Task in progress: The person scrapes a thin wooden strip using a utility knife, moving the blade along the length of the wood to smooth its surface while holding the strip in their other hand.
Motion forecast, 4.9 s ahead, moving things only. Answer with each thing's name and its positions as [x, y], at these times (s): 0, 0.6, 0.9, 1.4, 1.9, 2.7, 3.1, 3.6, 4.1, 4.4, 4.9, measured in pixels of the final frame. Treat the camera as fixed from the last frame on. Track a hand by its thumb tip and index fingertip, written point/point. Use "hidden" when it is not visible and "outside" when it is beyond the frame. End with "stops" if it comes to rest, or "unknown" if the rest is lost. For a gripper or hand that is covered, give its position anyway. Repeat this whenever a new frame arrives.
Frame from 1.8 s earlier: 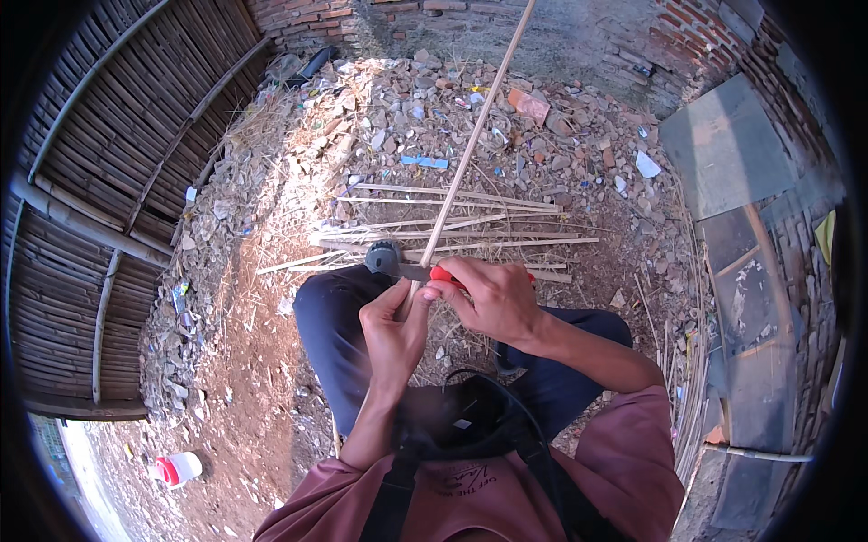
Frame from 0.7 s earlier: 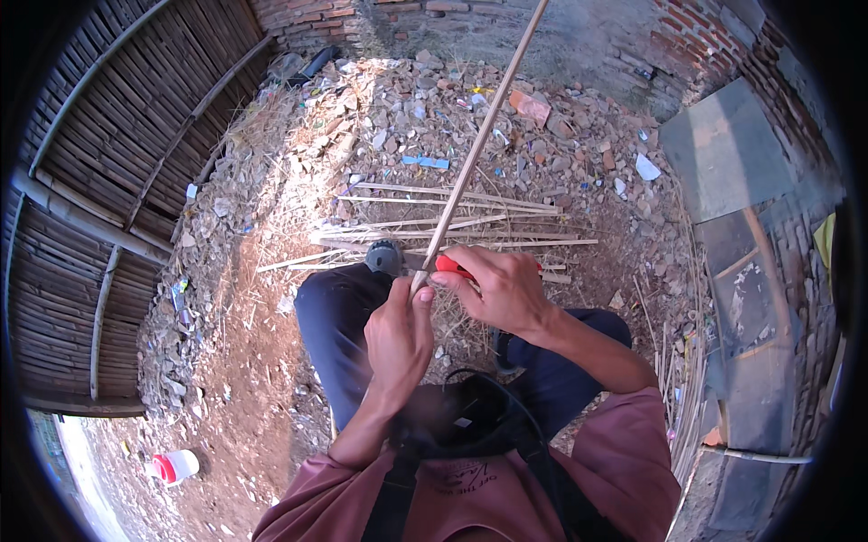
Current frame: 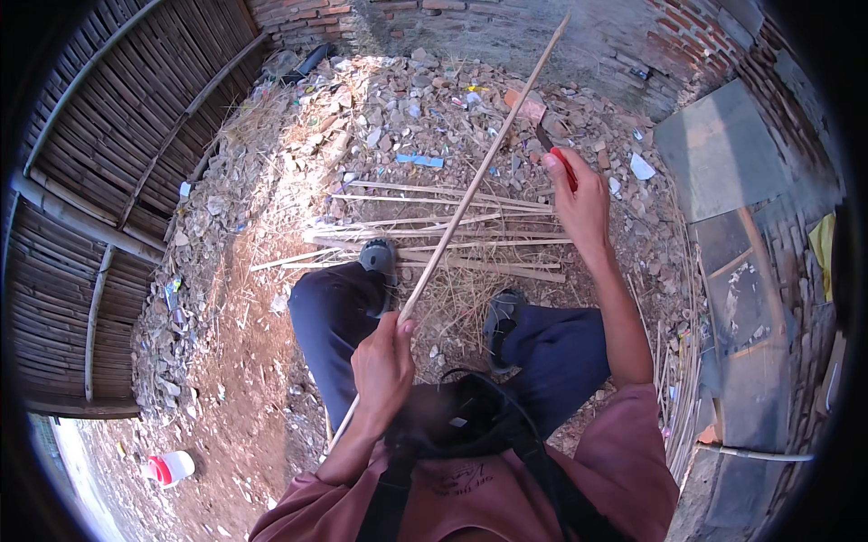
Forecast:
thin wooden strip: [449, 233] [429, 195] [438, 198] [442, 199] [441, 198] [436, 195] [436, 197] [430, 199] [442, 195] stops
red utility knife: [560, 161] [448, 276] [444, 286] [445, 289] [444, 287] [443, 278] [441, 275] [445, 267] [452, 258] [448, 268] [448, 272]
left hand: [407, 320]/[403, 321] [410, 301]/[416, 301] [423, 303]/[420, 298] [432, 305]/[415, 294] [435, 297]/[417, 294] [432, 288]/[422, 276] [431, 284]/[421, 276] [434, 279]/[422, 288] [435, 280]/[422, 285] [437, 285]/[423, 290] [438, 288]/[428, 286]
right hand: [547, 158]/[548, 159] [436, 293]/[441, 269] [434, 302]/[439, 281] [435, 304]/[440, 284] [431, 304]/[437, 285] [427, 295]/[439, 273] [425, 292]/[438, 269] [430, 279]/[440, 255] [443, 273]/[447, 250] [441, 283]/[443, 258] [442, 286]/[438, 260]

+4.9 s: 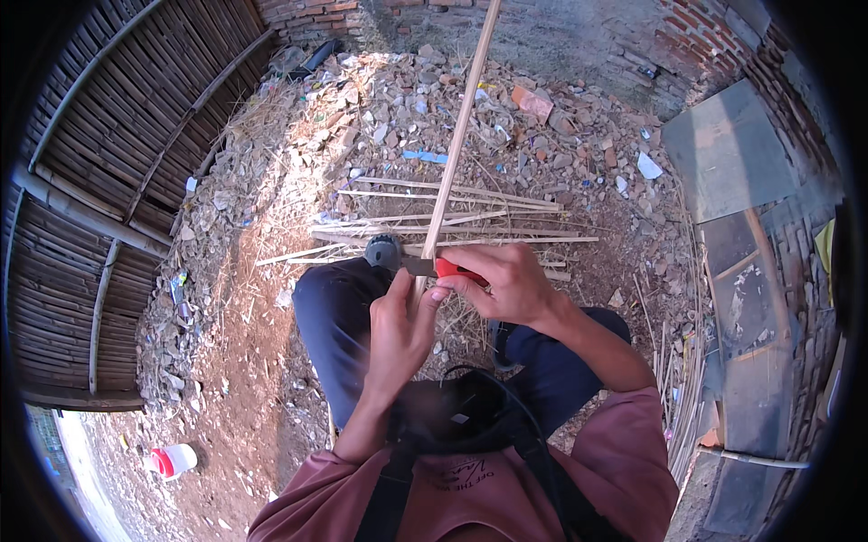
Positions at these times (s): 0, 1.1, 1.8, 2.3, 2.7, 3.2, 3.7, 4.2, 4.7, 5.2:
thin wooden strip: [445, 191] [447, 194] [464, 218] [454, 198] [450, 195] [451, 195] [453, 193] [453, 193] [442, 210] [459, 204]
red utility knife: [450, 268] [449, 263] [538, 166] [452, 266] [447, 274] [449, 266] [452, 259] [451, 255] [531, 173] [454, 280]
left hand: [441, 284]/[430, 282] [438, 276]/[423, 290] [436, 304]/[424, 319] [437, 291]/[430, 297] [438, 290]/[434, 289] [434, 282]/[425, 290] [443, 278]/[421, 291] [434, 276]/[419, 287] [419, 299]/[415, 313] [439, 298]/[431, 296]
right hand: [444, 282]/[441, 256] [440, 277]/[445, 254] [525, 168]/[527, 159] [447, 280]/[450, 261] [439, 287]/[443, 267] [439, 280]/[448, 263] [441, 273]/[453, 257] [446, 259]/[458, 246] [523, 180]/[524, 176] [447, 294]/[453, 275]

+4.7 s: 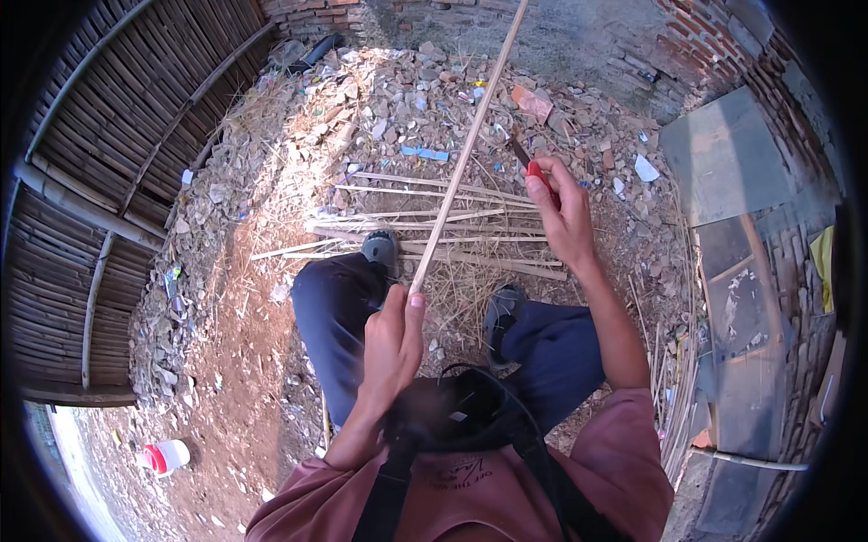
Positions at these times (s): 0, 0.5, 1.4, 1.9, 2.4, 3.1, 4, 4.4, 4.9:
thin wooden strip: [446, 206] [463, 201] [456, 193] [456, 202] [485, 228] [481, 250] [449, 242] [484, 235] [492, 222]
red utility knife: [536, 172] [458, 277] [460, 252] [485, 212] [552, 161] [582, 128] [598, 165] [573, 161] [577, 161]
left hand: [422, 295]/[417, 310] [441, 294]/[433, 293] [441, 284]/[431, 289] [437, 297]/[425, 302] [442, 324]/[429, 329] [414, 351]/[410, 364] [396, 338]/[383, 350] [430, 327]/[416, 331] [436, 314]/[421, 299]
right hand: [528, 179]/[529, 175] [450, 291]/[457, 272] [451, 266]/[457, 251] [482, 217]/[487, 205] [540, 159]/[543, 158] [578, 126]/[574, 124] [585, 166]/[584, 168] [549, 148]/[533, 137] [553, 153]/[539, 137]

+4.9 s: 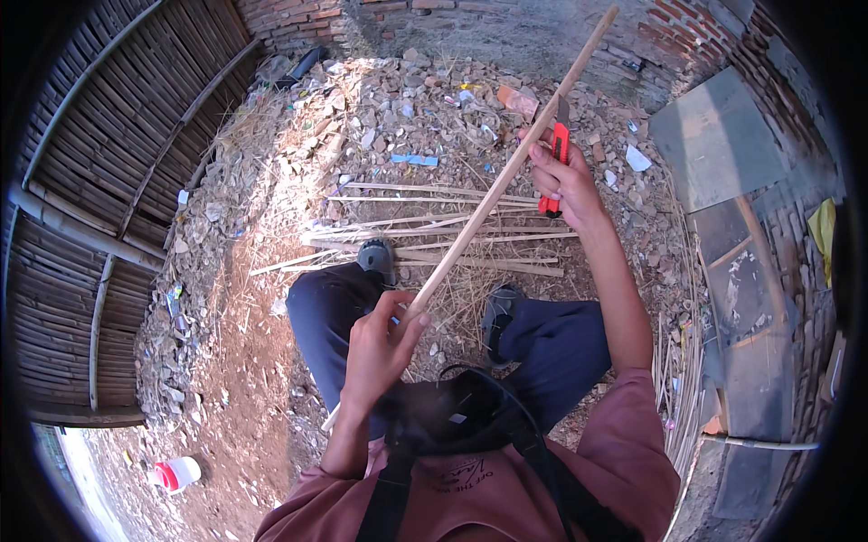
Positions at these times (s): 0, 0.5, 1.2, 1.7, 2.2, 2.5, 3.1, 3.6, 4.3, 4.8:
thin wooden strip: [475, 224] [437, 205] [412, 196] [400, 196] [391, 197] stops
red utility knife: [557, 156] [535, 150] [425, 284] [421, 287] [420, 286] [421, 287] [417, 284] [420, 265] [420, 284] [419, 282]
left hand: [426, 318]/[410, 304] [422, 308]/[407, 297] [432, 307]/[392, 274] [425, 305]/[387, 269] [422, 303]/[386, 275] [420, 302]/[382, 273] [421, 299]/[381, 274] [416, 284]/[382, 275] [419, 299]/[381, 266] [417, 293]/[377, 276]
right hand: [531, 150]/[517, 134] [522, 150]/[515, 140] [427, 302]/[418, 280] [421, 305]/[413, 280] [419, 302]/[413, 276] [419, 303]/[414, 280] [419, 295]/[414, 273] [417, 279]/[414, 254] [418, 298]/[415, 274] [420, 291]/[412, 268]

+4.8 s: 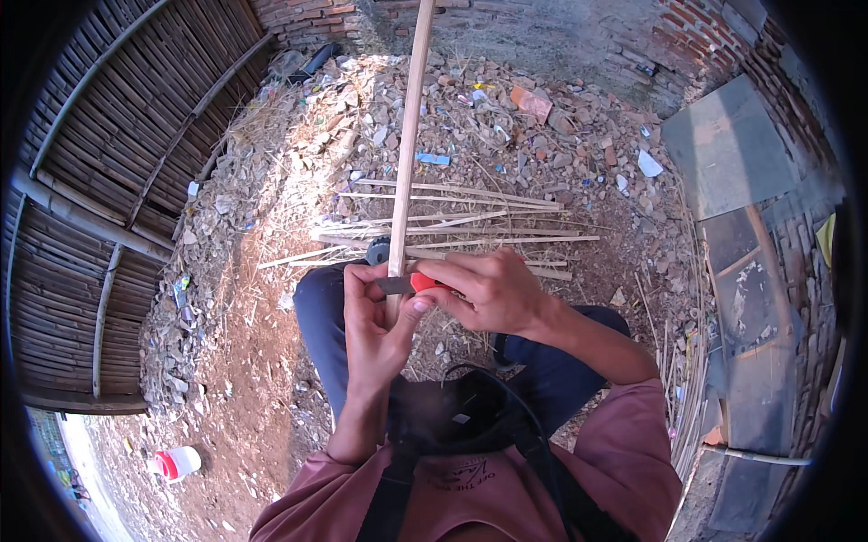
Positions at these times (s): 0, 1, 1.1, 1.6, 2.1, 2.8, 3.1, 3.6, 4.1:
thin wooden strip: [403, 198] [398, 199] [401, 199] [399, 205] [396, 204] [404, 207] [404, 207] [407, 210] [449, 225]
red utility knife: [427, 282] [428, 269] [428, 276] [426, 281] [428, 272] [426, 279] [426, 276] [432, 271] [481, 214]
left hand: [426, 293]/[386, 275] [422, 281]/[386, 272] [425, 285]/[389, 268] [425, 295]/[398, 268] [425, 283]/[396, 263] [425, 293]/[400, 269] [426, 282]/[399, 267] [425, 284]/[397, 262] [447, 304]/[436, 282]
right hand: [428, 292]/[421, 268] [427, 282]/[423, 258] [426, 288]/[421, 264] [424, 294]/[417, 269] [426, 285]/[421, 265] [424, 291]/[422, 275] [425, 287]/[422, 268] [427, 285]/[425, 264] [449, 223]/[442, 213]

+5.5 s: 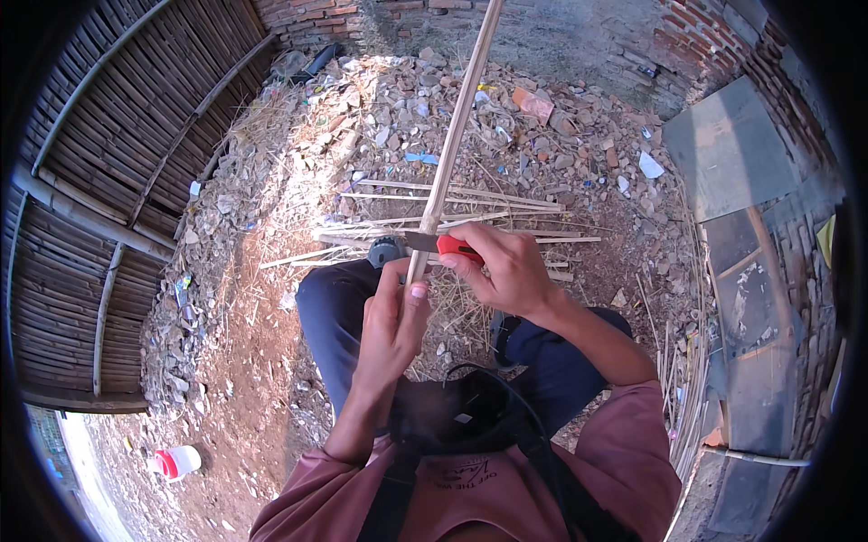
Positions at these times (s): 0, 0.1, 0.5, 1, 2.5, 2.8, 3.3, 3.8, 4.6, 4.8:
thin wooden strip: [435, 203] [436, 204] [447, 200] [438, 195] [433, 189] [433, 189] [436, 195] [425, 205] [412, 209] [417, 210]
red utility knife: [453, 247] [461, 238] [472, 237] [454, 259] [447, 262] [448, 259] [445, 276] [442, 280] stops
left hand: [424, 284]/[422, 272] [422, 282]/[427, 272] [425, 283]/[435, 267] [440, 284]/[429, 267] [445, 275]/[433, 271] [445, 278]/[428, 277] [450, 295]/[447, 281] [446, 300]/[452, 295] [442, 293]/[444, 277] [444, 296]/[446, 282]
right hand: [441, 266]/[450, 244] [447, 257]/[454, 233] [445, 255]/[450, 239] [441, 280]/[441, 251] [434, 281]/[440, 252] [438, 273]/[442, 244] [438, 289]/[436, 262] [436, 294]/[431, 266] stops

